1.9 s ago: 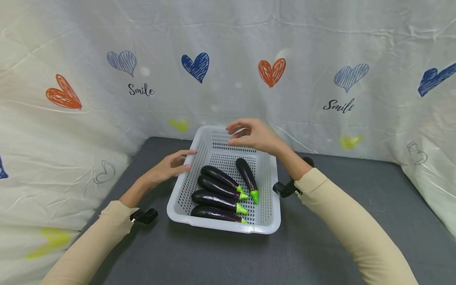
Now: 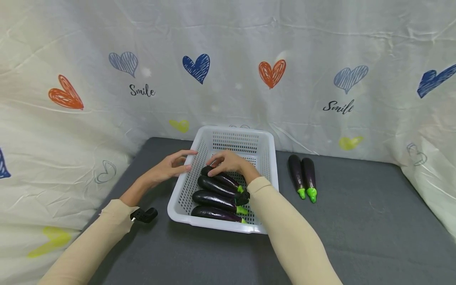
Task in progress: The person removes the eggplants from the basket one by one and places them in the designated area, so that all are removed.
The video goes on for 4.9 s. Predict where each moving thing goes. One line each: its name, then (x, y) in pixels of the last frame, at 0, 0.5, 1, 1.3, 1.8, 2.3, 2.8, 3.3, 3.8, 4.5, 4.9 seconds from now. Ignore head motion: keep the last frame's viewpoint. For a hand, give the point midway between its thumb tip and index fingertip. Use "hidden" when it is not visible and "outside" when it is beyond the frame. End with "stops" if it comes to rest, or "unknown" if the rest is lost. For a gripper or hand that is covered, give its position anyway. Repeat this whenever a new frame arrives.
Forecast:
purple eggplant: (223, 178) (222, 172) (223, 163) (223, 159) (224, 151) (231, 147) (243, 145) (255, 146) (265, 149) (280, 151) (286, 152)
right hand: (206, 170) (206, 162) (209, 151) (210, 145) (213, 136) (223, 129) (236, 125) (250, 126) (261, 127) (277, 129) (285, 132)

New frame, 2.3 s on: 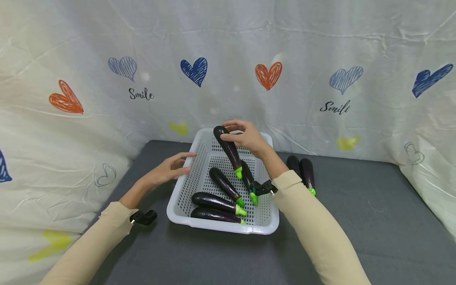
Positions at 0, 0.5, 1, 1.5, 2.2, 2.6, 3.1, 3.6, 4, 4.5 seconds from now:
purple eggplant: (229, 148) (240, 146) (251, 147) (260, 149) (276, 151) (281, 152) (289, 154) (283, 189) stops
right hand: (221, 131) (234, 127) (247, 127) (258, 128) (274, 130) (282, 133) (293, 138) (299, 147) (305, 151) (298, 170)

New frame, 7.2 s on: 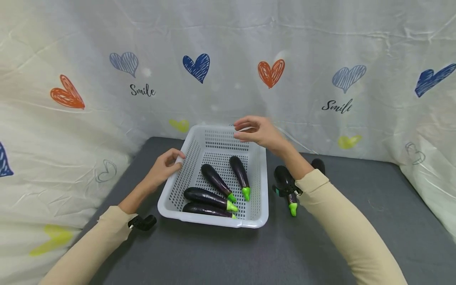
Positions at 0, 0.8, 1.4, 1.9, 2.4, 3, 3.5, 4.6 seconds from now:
purple eggplant: (217, 182) (217, 182) (217, 182) (214, 183) (211, 182) (209, 172) (225, 156) (246, 152)
right hand: (233, 131) (203, 151) (203, 160) (199, 168) (198, 170) (199, 157) (215, 139) (241, 135)

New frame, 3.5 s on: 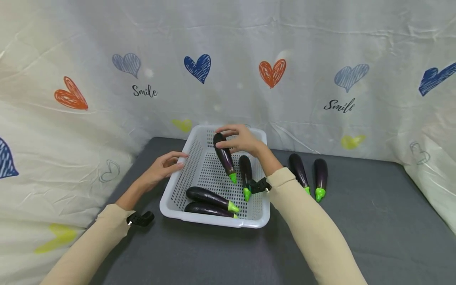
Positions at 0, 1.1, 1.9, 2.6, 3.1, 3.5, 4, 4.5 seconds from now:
purple eggplant: (225, 157) (246, 152) (271, 157) (291, 160) (319, 168) (330, 172) (335, 179) (342, 182)
right hand: (216, 139) (242, 135) (269, 141) (292, 143) (322, 150) (333, 156) (340, 163) (345, 165)

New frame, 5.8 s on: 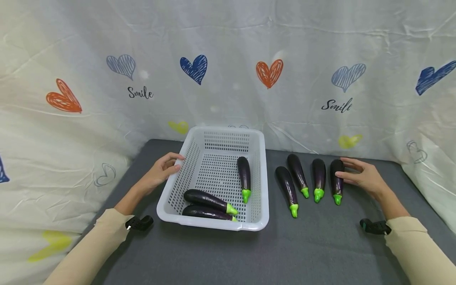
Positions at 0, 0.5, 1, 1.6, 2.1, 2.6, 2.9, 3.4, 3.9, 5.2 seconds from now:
right hand: (339, 167) (344, 164) (343, 152) (315, 147) (286, 144) (268, 145) (257, 149) (241, 150) (219, 144) (188, 166)

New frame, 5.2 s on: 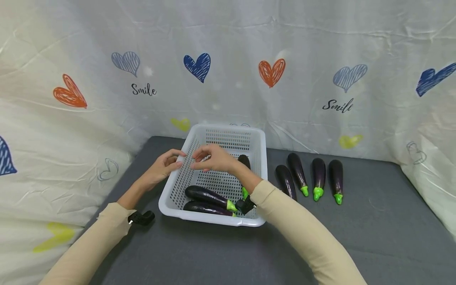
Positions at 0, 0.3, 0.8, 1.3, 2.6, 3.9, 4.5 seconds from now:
purple eggplant: (209, 197) (209, 197) (209, 197) (209, 197) (208, 189) (214, 151) (229, 144)
right hand: (189, 163) (191, 165) (196, 170) (194, 179) (194, 178) (210, 134) (228, 129)

